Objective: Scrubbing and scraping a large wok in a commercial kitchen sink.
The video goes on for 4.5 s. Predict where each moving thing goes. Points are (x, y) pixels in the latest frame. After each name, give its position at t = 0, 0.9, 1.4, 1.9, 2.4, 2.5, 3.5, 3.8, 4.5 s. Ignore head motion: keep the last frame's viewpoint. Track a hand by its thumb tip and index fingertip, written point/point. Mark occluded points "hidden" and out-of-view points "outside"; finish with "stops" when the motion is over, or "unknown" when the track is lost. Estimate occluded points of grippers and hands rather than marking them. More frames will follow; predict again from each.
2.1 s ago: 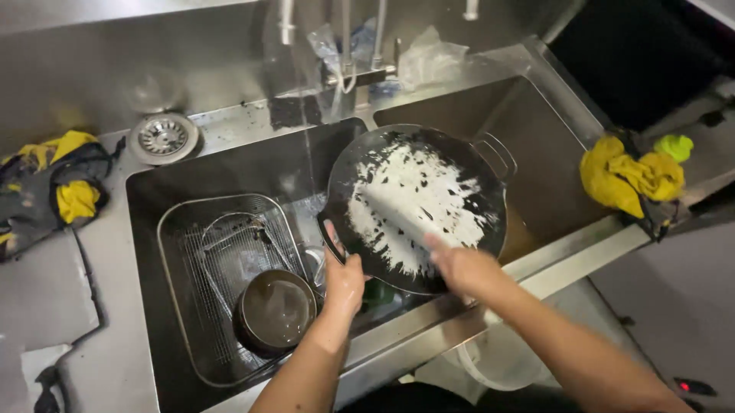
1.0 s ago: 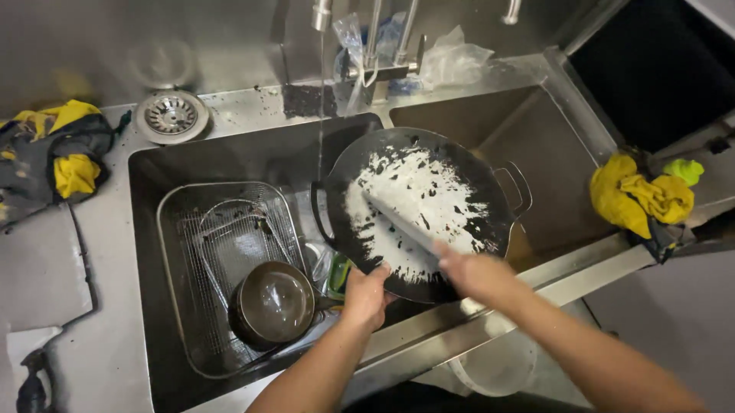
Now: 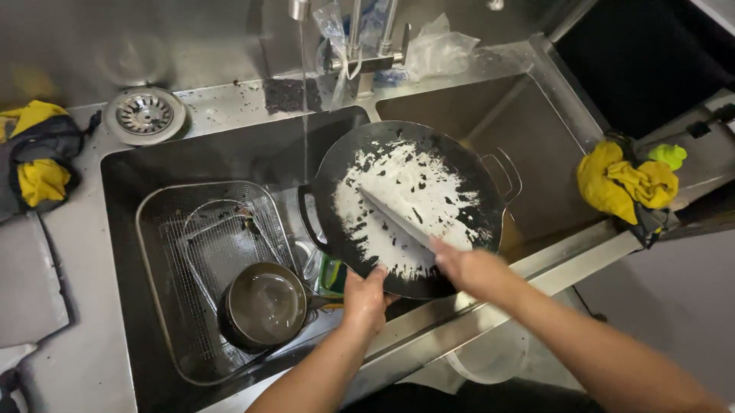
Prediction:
large black two-handled wok: (408, 210) (407, 209) (406, 206) (405, 204) (404, 200) (402, 202) (407, 204) (404, 190) (412, 186)
long kitchen knife with dark handle: (413, 232) (432, 223) (423, 222) (423, 215) (428, 211) (437, 208) (419, 212) (451, 194) (462, 249)
left hand: (384, 267)/(372, 249) (363, 251)/(357, 234) (364, 248)/(359, 232) (366, 249)/(358, 230) (371, 250)/(365, 232) (371, 250)/(365, 232) (362, 246)/(359, 229) (352, 229)/(347, 216) (382, 244)/(376, 224)
right hand: (446, 253)/(437, 235) (459, 233)/(454, 214) (452, 232)/(449, 217) (450, 233)/(445, 217) (448, 237)/(443, 215) (451, 232)/(448, 214) (452, 226)/(446, 214) (463, 220)/(463, 201) (481, 287)/(474, 263)

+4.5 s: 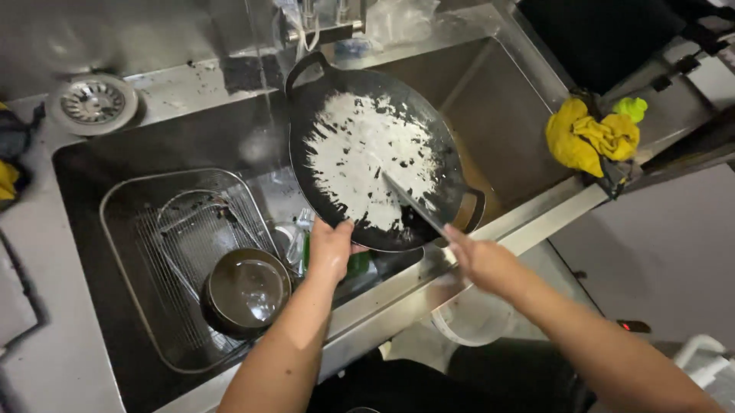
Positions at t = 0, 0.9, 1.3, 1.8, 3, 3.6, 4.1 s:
long kitchen knife with dark handle: (431, 218) (430, 217) (427, 218) (429, 207) (422, 208) (407, 238) (422, 236)
right hand: (451, 254)/(443, 231) (454, 244)/(447, 221) (451, 247)/(445, 226) (450, 240)/(443, 219) (440, 237)/(436, 218) (445, 268)/(432, 245) (454, 263)/(444, 241)

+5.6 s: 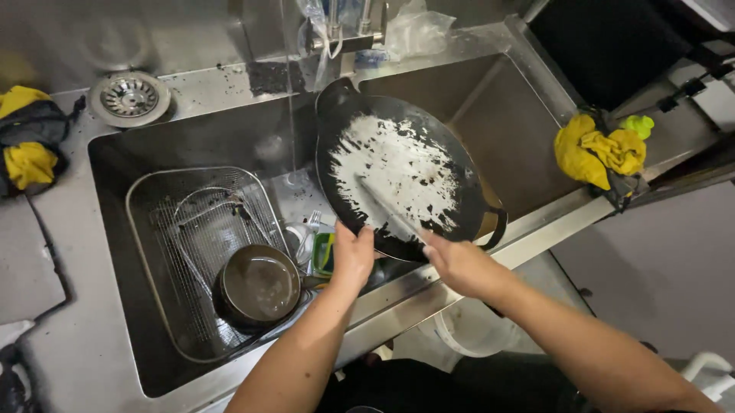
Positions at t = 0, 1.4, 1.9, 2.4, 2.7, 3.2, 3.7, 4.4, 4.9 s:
large black two-handled wok: (400, 177) (403, 179) (391, 189) (404, 177) (412, 173) (391, 155) stops
long kitchen knife with dark handle: (409, 224) (414, 215) (427, 164) (425, 173) (425, 179) (442, 190) (438, 205) (437, 209) (434, 218)
left hand: (371, 226)/(361, 211) (366, 225)/(359, 209) (324, 189)/(321, 176) (297, 219)/(331, 199) (383, 240)/(357, 227) (323, 199)/(314, 193) (323, 191)/(317, 180) stops
right hand: (433, 243)/(427, 223) (432, 235)/(428, 219) (449, 191)/(440, 170) (439, 205)/(437, 181) (439, 205)/(432, 183) (474, 217)/(459, 202) (466, 228)/(452, 210) (470, 237)/(454, 216) (469, 235)/(455, 213)

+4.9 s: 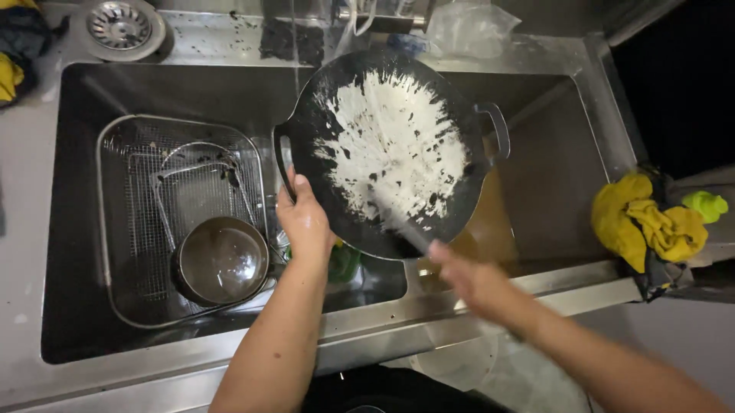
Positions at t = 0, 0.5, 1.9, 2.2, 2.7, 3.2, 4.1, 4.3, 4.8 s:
large black two-handled wok: (389, 153) (391, 154) (407, 147) (414, 155) (421, 161) (425, 165) (425, 166) (421, 165) (420, 171)
long kitchen knife with dark handle: (418, 236) (416, 241) (463, 214) (454, 235) (445, 255) (437, 265) (448, 255) (456, 248) (431, 240)
left hand: (298, 174)/(295, 161) (299, 174)/(295, 161) (364, 210)/(357, 200) (367, 213)/(360, 199) (377, 217)/(362, 196) (379, 216)/(364, 198) (378, 214)/(363, 192) (376, 214)/(362, 190) (372, 213)/(359, 196)
right hand: (452, 266)/(443, 237) (454, 264)/(445, 233) (471, 264)/(461, 241) (480, 268)/(470, 244) (466, 288)/(458, 259) (464, 296)/(455, 271) (461, 282)/(457, 256) (461, 282)/(456, 258) (437, 275)/(428, 250)

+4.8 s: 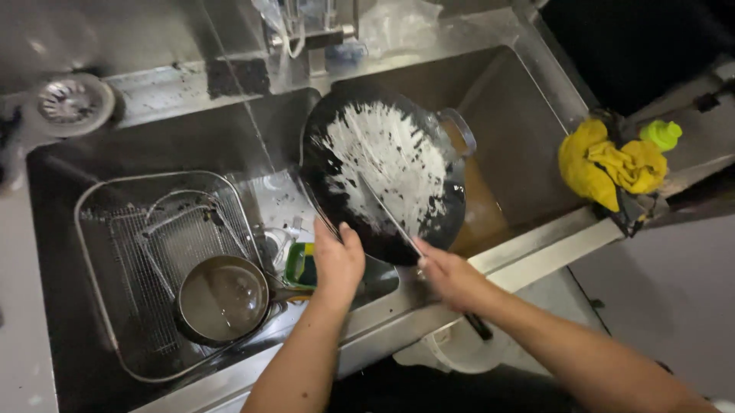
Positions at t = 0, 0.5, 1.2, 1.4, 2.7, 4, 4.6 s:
large black two-handled wok: (382, 176) (390, 178) (401, 192) (387, 200) (364, 201) (347, 199) (344, 194)
long kitchen knife with dark handle: (408, 239) (400, 245) (429, 211) (409, 212) (382, 183) (381, 198) (382, 192)
left hand: (346, 225)/(331, 212) (344, 224)/(329, 208) (304, 170)/(297, 165) (295, 146)/(279, 141) (295, 240)/(297, 223) (302, 310)/(292, 269) (302, 250)/(297, 242)
right hand: (420, 271)/(408, 248) (424, 274)/(415, 249) (461, 236)/(449, 211) (439, 241)/(424, 217) (404, 229)/(388, 209) (394, 213)/(386, 195) (412, 196)/(400, 179)

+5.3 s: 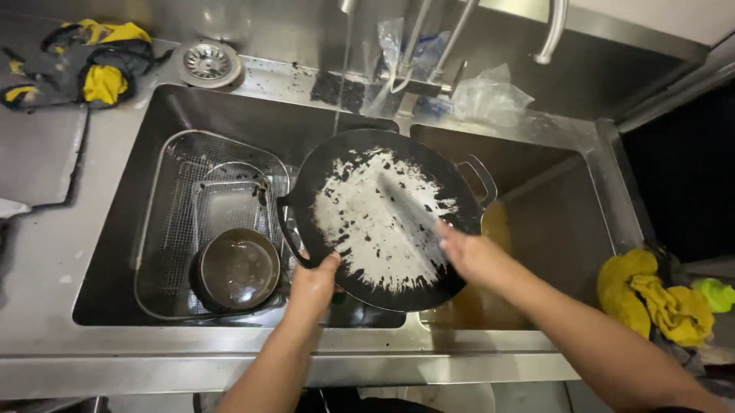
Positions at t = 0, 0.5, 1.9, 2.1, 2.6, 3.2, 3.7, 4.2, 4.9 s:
long kitchen knife with dark handle: (427, 219) (427, 210) (439, 201) (438, 198) (440, 205) (418, 221) (426, 207) (434, 197) (411, 243)
right hand: (445, 238)/(439, 220) (443, 229)/(440, 211) (452, 228)/(447, 215) (445, 233)/(439, 219) (448, 237)/(443, 222) (436, 238)/(428, 220) (438, 238)/(431, 217) (440, 232)/(435, 221) (435, 263)/(426, 242)

